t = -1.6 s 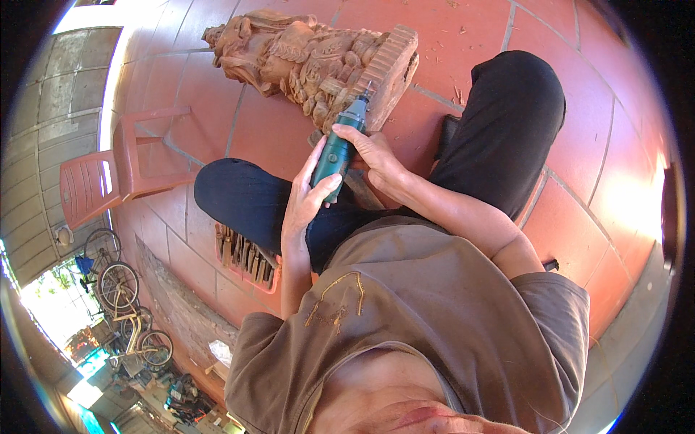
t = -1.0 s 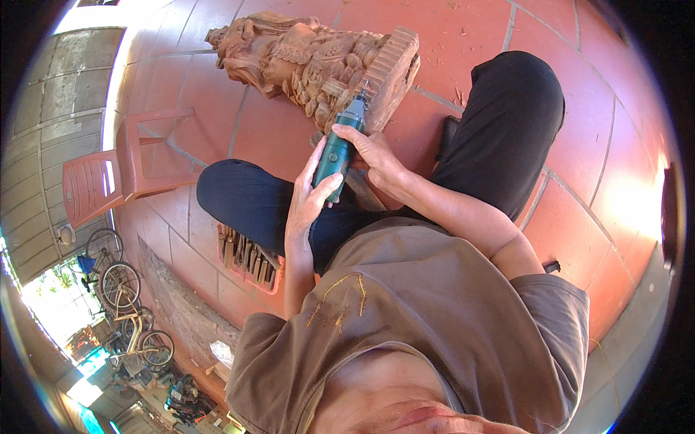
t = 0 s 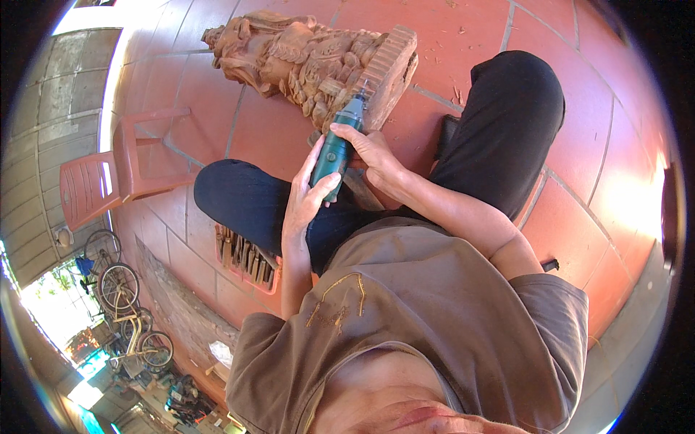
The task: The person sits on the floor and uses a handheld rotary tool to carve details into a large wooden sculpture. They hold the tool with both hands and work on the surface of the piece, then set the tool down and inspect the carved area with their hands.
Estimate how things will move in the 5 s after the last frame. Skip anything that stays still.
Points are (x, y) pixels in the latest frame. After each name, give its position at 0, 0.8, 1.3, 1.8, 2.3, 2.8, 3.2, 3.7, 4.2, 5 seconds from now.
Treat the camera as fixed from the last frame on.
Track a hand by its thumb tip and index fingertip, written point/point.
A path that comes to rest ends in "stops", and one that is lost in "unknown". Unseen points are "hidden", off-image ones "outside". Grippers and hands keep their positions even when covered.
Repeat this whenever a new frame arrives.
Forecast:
green rotary tool: (336, 145) (335, 145) (333, 144) (332, 142) (334, 144) (333, 143) (333, 141) (335, 143) (338, 146) (346, 157)

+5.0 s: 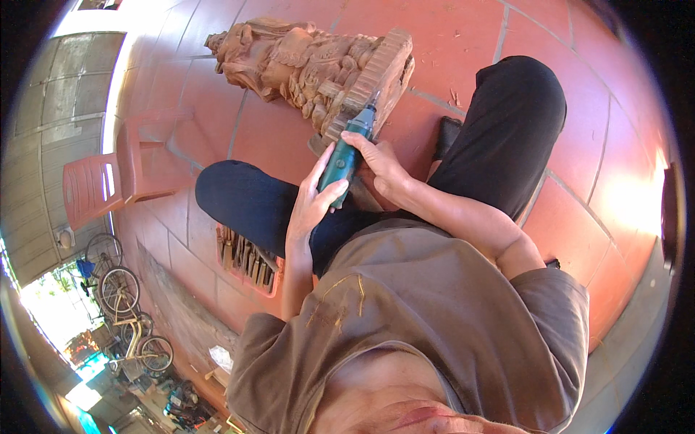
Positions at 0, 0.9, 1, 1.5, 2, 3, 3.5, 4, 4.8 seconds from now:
green rotary tool: (345, 153) (341, 145) (342, 145) (340, 144) (342, 144) (342, 145) (342, 147) (342, 146) (336, 143)

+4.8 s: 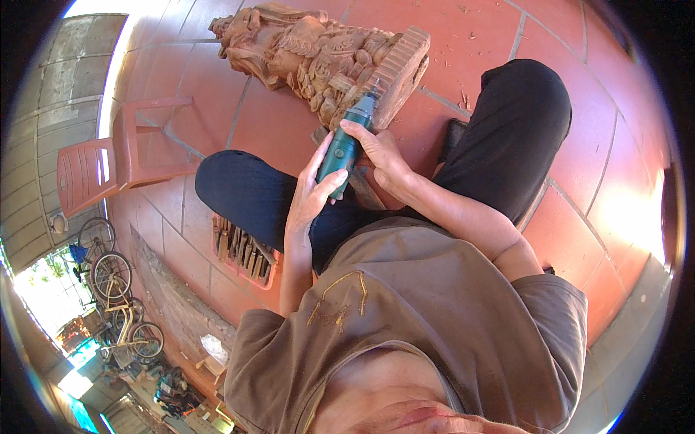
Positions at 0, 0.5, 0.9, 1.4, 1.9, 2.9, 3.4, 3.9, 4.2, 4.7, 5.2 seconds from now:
green rotary tool: (344, 142) (339, 141) (332, 154) (327, 160) (323, 162) (329, 158) (331, 159) (334, 163) (335, 164) (329, 162) (305, 187)
left hand: (344, 171)/(332, 136) (341, 171)/(326, 136) (335, 184)/(317, 148) (332, 192)/(312, 153) (328, 195)/(307, 155) (330, 188)/(312, 149) (332, 190)/(316, 152) (334, 193)/(320, 156) (334, 196)/(321, 156) (330, 194)/(314, 157) (309, 222)/(287, 183)
right hand: (345, 124)/(346, 133) (337, 121)/(340, 131) (328, 134)/(330, 142) (326, 140)/(328, 150) (323, 141)/(323, 150) (329, 137)/(327, 147) (331, 138)/(330, 150) (335, 142)/(334, 150) (337, 144)/(337, 151) (329, 142)/(330, 153) (308, 175)/(306, 176)

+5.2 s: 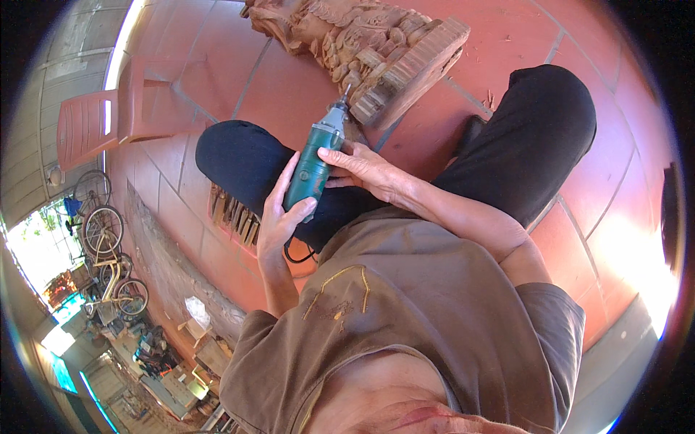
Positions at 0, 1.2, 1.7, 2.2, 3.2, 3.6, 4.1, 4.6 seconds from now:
green rotary tool: (316, 162) (329, 129) (332, 132) (332, 135) (326, 140) (323, 137) stops
left hand: (316, 200)/(297, 154) (296, 195)/(284, 154) (303, 188)/(298, 159) (310, 186)/(298, 162) (346, 181)/(306, 134) (344, 172)/(306, 131) stops
right hand: (322, 149)/(317, 150) (337, 97)/(330, 103) (344, 89)/(336, 97) (341, 96)/(332, 106) (313, 149)/(317, 140) (310, 151)/(319, 132) (310, 148)/(319, 129) (308, 148)/(321, 127)

